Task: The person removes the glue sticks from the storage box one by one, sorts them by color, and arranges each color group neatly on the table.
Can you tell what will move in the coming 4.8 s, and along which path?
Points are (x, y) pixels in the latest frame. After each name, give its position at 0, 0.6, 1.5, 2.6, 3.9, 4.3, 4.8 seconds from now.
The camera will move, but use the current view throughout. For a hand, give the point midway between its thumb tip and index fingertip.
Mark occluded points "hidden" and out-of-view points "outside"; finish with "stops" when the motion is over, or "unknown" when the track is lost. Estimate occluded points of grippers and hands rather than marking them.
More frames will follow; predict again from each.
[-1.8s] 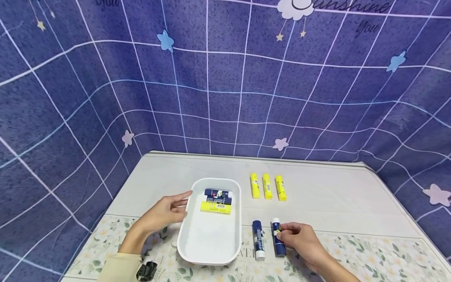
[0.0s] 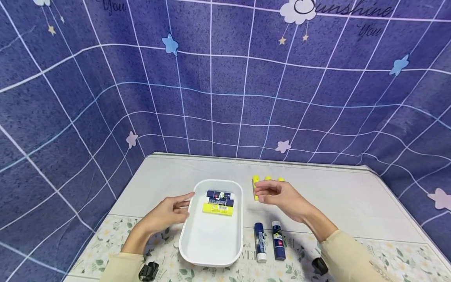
yellow glue stick: (218, 209) (218, 209) (218, 210) (212, 223) (256, 183) (272, 180) (284, 180)
right hand: (252, 192) (215, 196) (209, 207) (203, 221) (251, 178) (267, 176) (279, 176)

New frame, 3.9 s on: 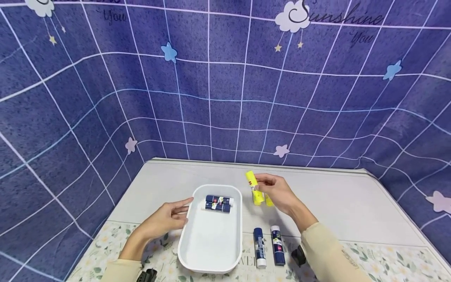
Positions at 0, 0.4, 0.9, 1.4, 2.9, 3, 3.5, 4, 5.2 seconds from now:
yellow glue stick: (254, 186) (271, 184) (282, 184) (294, 186) (296, 196) stops
right hand: (249, 182) (266, 180) (278, 180) (290, 181) (293, 190) (293, 185) (262, 174) (227, 184) (207, 198)

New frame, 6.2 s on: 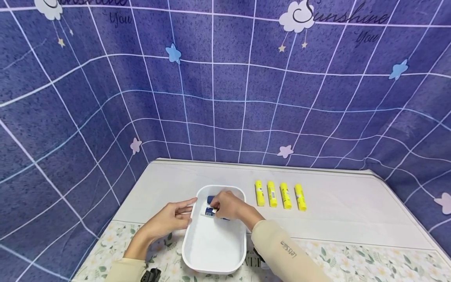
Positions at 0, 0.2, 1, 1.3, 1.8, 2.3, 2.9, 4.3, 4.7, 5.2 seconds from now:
dark blue glue stick: (215, 213) (214, 213) (212, 208) (215, 202) (223, 191) (236, 183) (256, 180) (298, 212) (304, 228) (304, 238)
right hand: (209, 212) (208, 213) (205, 208) (206, 200) (217, 188) (231, 180) (251, 177) (294, 208) (298, 222) (298, 232)

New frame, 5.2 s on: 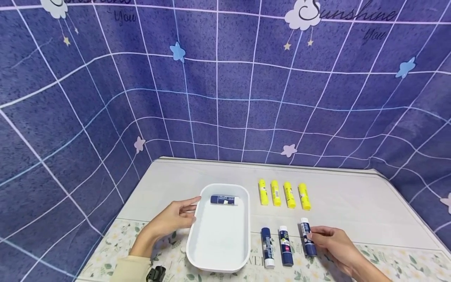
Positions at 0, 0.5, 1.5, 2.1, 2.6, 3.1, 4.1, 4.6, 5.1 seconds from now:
dark blue glue stick: (308, 237) (304, 238) (301, 231) stops
dark blue glue stick: (225, 200) (225, 200) (225, 200) (225, 200) (225, 200) (225, 200) (225, 200) (221, 200) (220, 207)
right hand: (302, 231) (298, 234) (300, 204) (270, 188) (246, 179) (225, 181) (212, 192) (214, 199) (212, 205)

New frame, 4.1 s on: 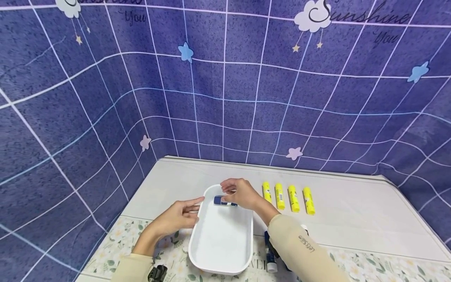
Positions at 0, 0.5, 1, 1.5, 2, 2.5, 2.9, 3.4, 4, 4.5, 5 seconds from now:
dark blue glue stick: (227, 201) (225, 201) (223, 208) (223, 211) (221, 213) (223, 204) (236, 205) (260, 207) (299, 219) (325, 233) (330, 248)
right hand: (216, 193) (217, 200) (216, 205) (215, 208) (213, 209) (214, 200) (229, 199) (254, 199) (293, 210) (319, 223) (322, 238)

